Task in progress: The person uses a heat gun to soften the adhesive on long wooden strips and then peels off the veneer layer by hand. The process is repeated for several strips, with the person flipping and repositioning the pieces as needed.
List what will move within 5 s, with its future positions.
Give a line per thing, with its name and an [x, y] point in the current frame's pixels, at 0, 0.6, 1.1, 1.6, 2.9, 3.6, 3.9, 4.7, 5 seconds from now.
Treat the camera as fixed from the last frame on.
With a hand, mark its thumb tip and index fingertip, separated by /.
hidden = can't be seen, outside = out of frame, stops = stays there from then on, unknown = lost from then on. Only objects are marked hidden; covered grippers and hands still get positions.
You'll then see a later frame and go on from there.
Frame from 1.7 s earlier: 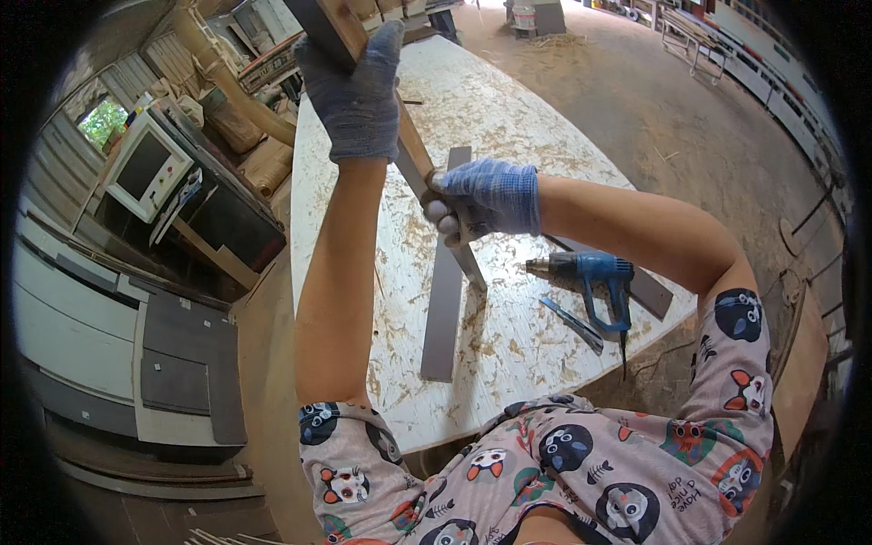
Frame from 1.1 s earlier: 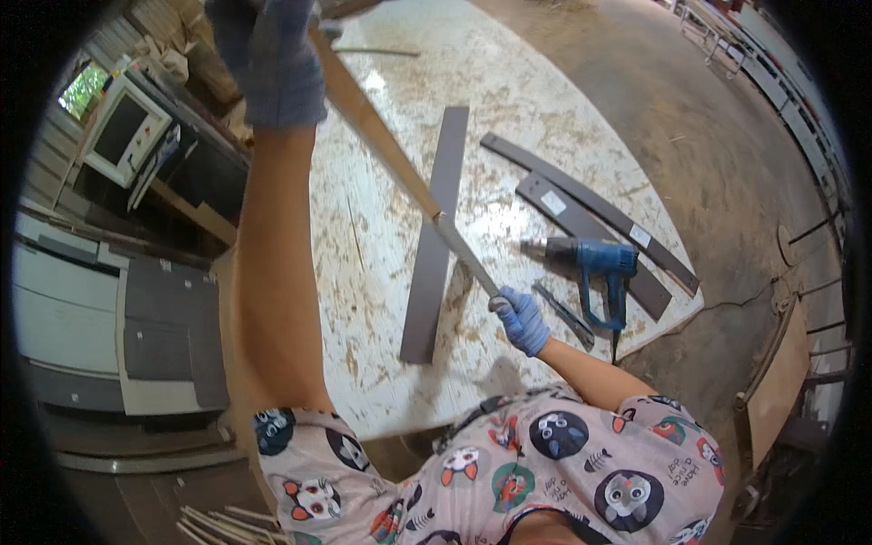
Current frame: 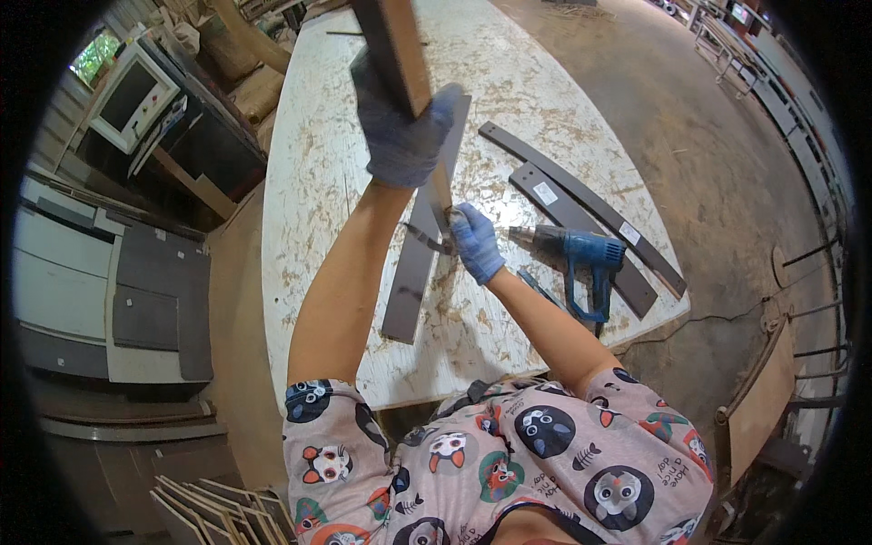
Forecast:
narrow dark wooden strip: [420, 123] [406, 205] [465, 280] [443, 310] [441, 301] [435, 271] [431, 279] [426, 246] [416, 196]
thin veneer edge band: [433, 240] [476, 315] [502, 366] [509, 383] [477, 396] [483, 386] [474, 391] [569, 402] [574, 374]
left hand: [457, 95]/[391, 53] [417, 89]/[369, 80] [490, 266]/[466, 234] [484, 279]/[477, 255] [477, 321]/[467, 297] [474, 282]/[450, 259] [461, 323]/[447, 300] [439, 310]/[414, 295] [419, 293]/[404, 274]
right hand: [453, 215]/[451, 226] [487, 323]/[487, 334] [507, 364]/[503, 375] [515, 380]/[515, 389] [477, 394]/[475, 402] [486, 386]/[485, 394] [477, 395]/[475, 406] [586, 413]/[571, 425] [580, 389]/[566, 395]

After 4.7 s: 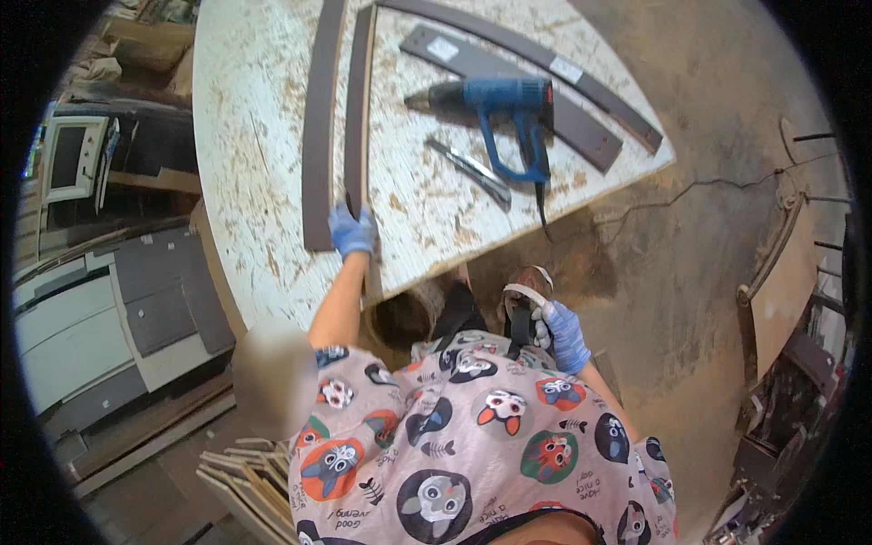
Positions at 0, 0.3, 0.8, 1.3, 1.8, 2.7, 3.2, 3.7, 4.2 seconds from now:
narrow dark wooden strip: [357, 143] [323, 100] [340, 136] [340, 136] [340, 136] [336, 107] [320, 108] [255, 168] [252, 166]
narrow dark wooden strip: [319, 116] [319, 116] [319, 116] [319, 116] [319, 116] [312, 119] [297, 123] [236, 185] [235, 176]
wide dark wooden board: [504, 75] [504, 75] [504, 75] [504, 75] [504, 75] [510, 66] [521, 24] [411, 111] [374, 161]
thin veneer edge band: [529, 289] [520, 254] [358, 282] [354, 346] hidden hidden hidden hidden hidden
left hand: [367, 206]/[338, 198] [331, 197]/[309, 183] [351, 297]/[354, 289] [358, 357]/[355, 355] [379, 325]/[380, 322] [343, 245]/[304, 233] [327, 243]/[291, 242] [278, 270]/[244, 264] [361, 224]/[373, 218]
right hand: [552, 303]/[537, 319] [529, 274]/[516, 282] [395, 272]/[395, 269] [456, 279]/[455, 282] [528, 211]/[531, 203] [590, 139]/[611, 102] [616, 101]/[635, 56] [459, 171]/[441, 184] [443, 213]/[446, 204]

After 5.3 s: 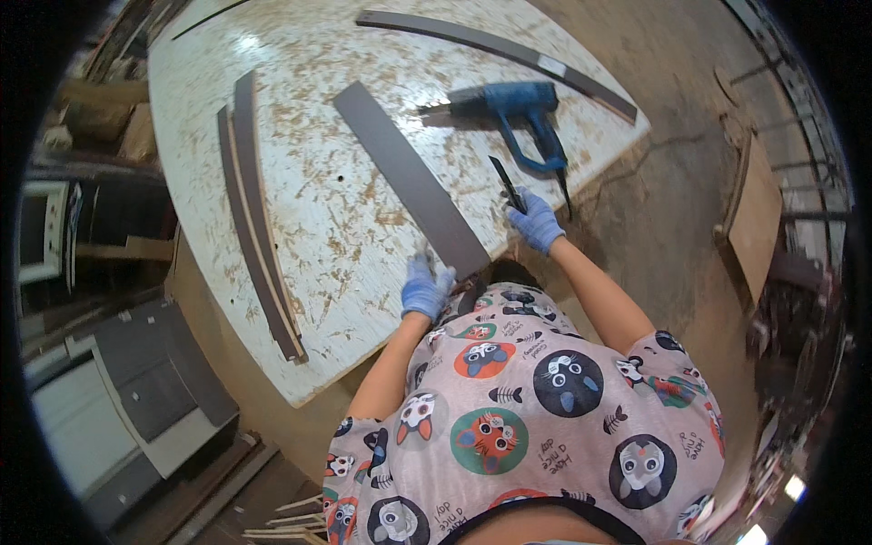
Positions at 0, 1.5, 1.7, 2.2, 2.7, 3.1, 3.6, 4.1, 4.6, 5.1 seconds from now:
wide dark wooden board: [411, 177] [418, 185] [419, 184] [420, 183] [421, 181] [425, 182] [422, 185] [425, 184] stops
utility knife with dark handle: [511, 191] [497, 280] [495, 278] [493, 278] [492, 281] [488, 284] [488, 281] [481, 287] stops
left hand: [450, 272]/[424, 240] [443, 185]/[414, 160] unknown
right hand: [506, 210]/[507, 201] [500, 284]/[507, 281] [498, 283]/[505, 280] [497, 284]/[503, 282] [493, 285]/[499, 286] [495, 288]/[496, 284] [491, 283]/[492, 281] [484, 273]/[479, 261] [487, 284]/[489, 282] [486, 269]/[490, 267]

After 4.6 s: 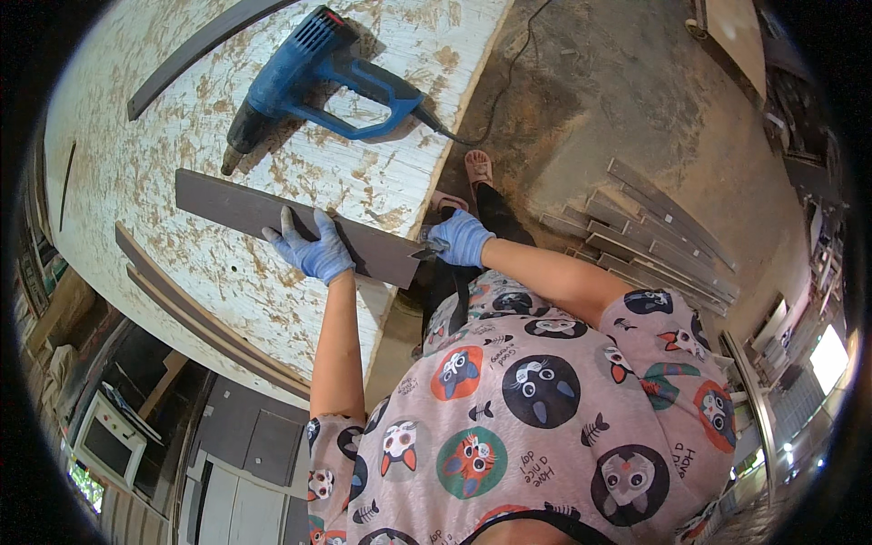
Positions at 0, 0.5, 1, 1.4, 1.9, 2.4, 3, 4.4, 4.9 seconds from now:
wide dark wooden board: [296, 226] [297, 225] [292, 226] [295, 230] [294, 226] [291, 222] [268, 241] [290, 240] [290, 240]
blue heat gun: [283, 76] [283, 76] [283, 76] [283, 76] [283, 76] [283, 76] [293, 74] [487, 248] [518, 153]
utility knife with dark handle: [432, 248] [437, 243] [430, 247] [440, 259] [436, 250] [357, 156] [336, 175] stops
left hand: [318, 210]/[286, 210] [322, 211]/[289, 209] [328, 214]/[291, 211] [341, 222]/[308, 220] [337, 222]/[305, 219] [361, 237]/[327, 231] [374, 222]/[351, 207] [426, 276]/[468, 201] [415, 275]/[416, 270]
right hand: [438, 251]/[441, 245] [435, 222]/[438, 216] [445, 248]/[445, 240] [448, 257]/[447, 249] [431, 224]/[413, 209] [363, 198]/[365, 149] [389, 67]/[394, 32] [561, 221]/[517, 196] [570, 163]/[542, 142]

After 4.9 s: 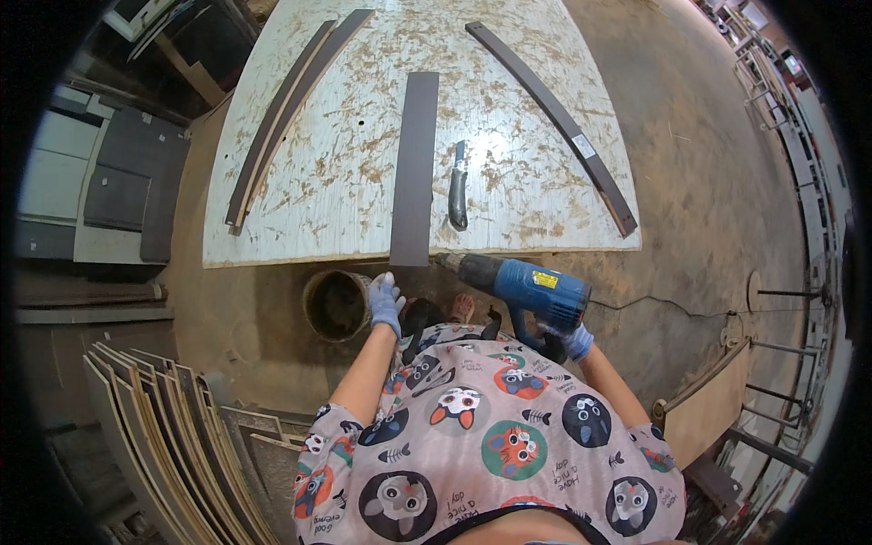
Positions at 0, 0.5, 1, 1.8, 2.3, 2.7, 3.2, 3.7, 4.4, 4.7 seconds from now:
wide dark wooden board: [414, 166] [393, 183] [376, 203] [375, 201] [376, 202] [376, 201] [375, 206] [366, 228] [354, 248] [351, 252]
blue heat gun: [529, 286] [498, 294] [445, 306] [445, 307] [447, 306] [445, 306] [445, 306] [452, 300] [455, 286] [463, 258]
left hand: [391, 272]/[388, 274] [363, 271]/[366, 272] [339, 296]/[344, 294] [349, 294]/[348, 294] [348, 294]/[347, 294] [348, 293]/[349, 295] [353, 299]/[353, 300] [343, 324]/[345, 325] [325, 346]/[333, 344] [320, 353]/[331, 349]
right hand: [537, 323]/[536, 303] [512, 328]/[513, 323] [464, 332]/[467, 331] [462, 334]/[467, 328] [461, 334]/[464, 326] [459, 335]/[463, 323] [458, 334]/[460, 321] [467, 333]/[465, 317] [469, 317]/[469, 311] [474, 290]/[473, 283]

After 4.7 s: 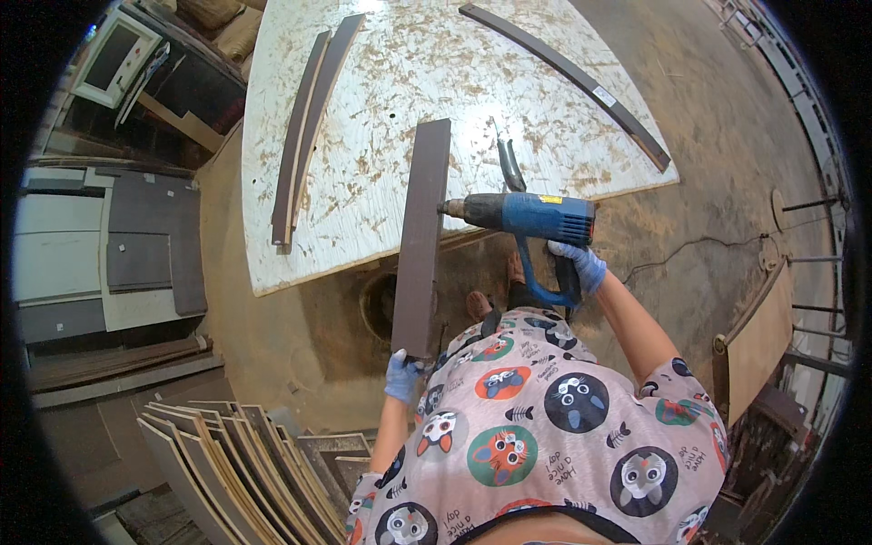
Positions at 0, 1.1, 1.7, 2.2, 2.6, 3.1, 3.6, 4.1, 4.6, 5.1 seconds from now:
wide dark wooden board: [421, 234] [418, 231] [419, 228] [421, 206] [419, 201] [416, 197] stops
blue heat gun: [534, 215] [521, 131] [525, 171] [533, 216] [534, 242] [532, 264] [528, 271] [526, 270] [522, 269] [526, 238]
left hand: [401, 350]/[411, 344] [399, 347]/[409, 344] [403, 337]/[413, 334] [410, 315]/[421, 310] [407, 306]/[419, 302] [402, 301]/[414, 298] stops
right hand: [550, 245]/[545, 241] [526, 153]/[528, 161] [537, 197]/[537, 207] [552, 247]/[547, 242] [557, 275]/[550, 262] [558, 297]/[552, 284] [558, 303]/[552, 290] [556, 300]/[551, 288] [553, 296]/[549, 283] [549, 272]/[543, 258]

